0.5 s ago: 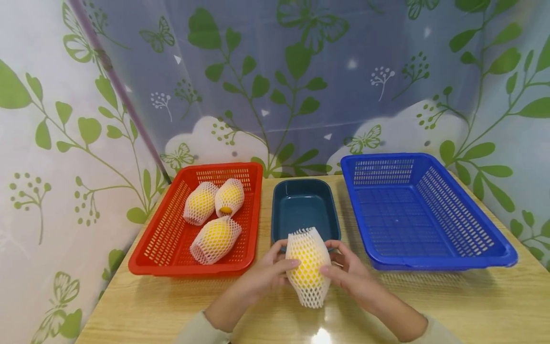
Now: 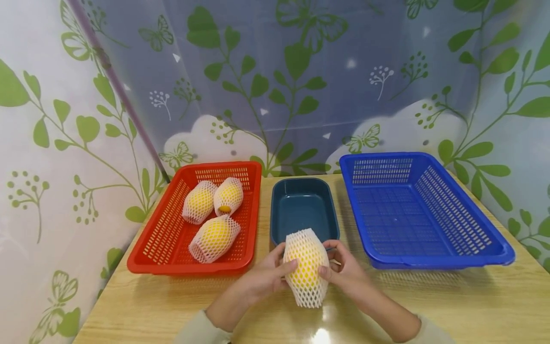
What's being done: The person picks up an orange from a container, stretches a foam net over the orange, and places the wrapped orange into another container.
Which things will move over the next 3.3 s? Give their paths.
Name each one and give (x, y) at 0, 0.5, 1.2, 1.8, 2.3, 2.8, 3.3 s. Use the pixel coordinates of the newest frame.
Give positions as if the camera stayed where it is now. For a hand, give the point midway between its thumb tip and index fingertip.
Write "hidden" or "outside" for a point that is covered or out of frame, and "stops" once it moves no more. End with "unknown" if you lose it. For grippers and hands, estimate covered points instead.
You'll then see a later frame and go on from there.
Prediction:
orange in white foam net: (306, 267) (303, 265) (253, 237) (181, 210) (173, 215) (182, 219) (188, 232)
left hand: (299, 245) (298, 242) (251, 222) (181, 196) (174, 203) (187, 210) (196, 223)
right hand: (315, 251) (313, 247) (291, 224) (245, 230) (240, 232) unknown

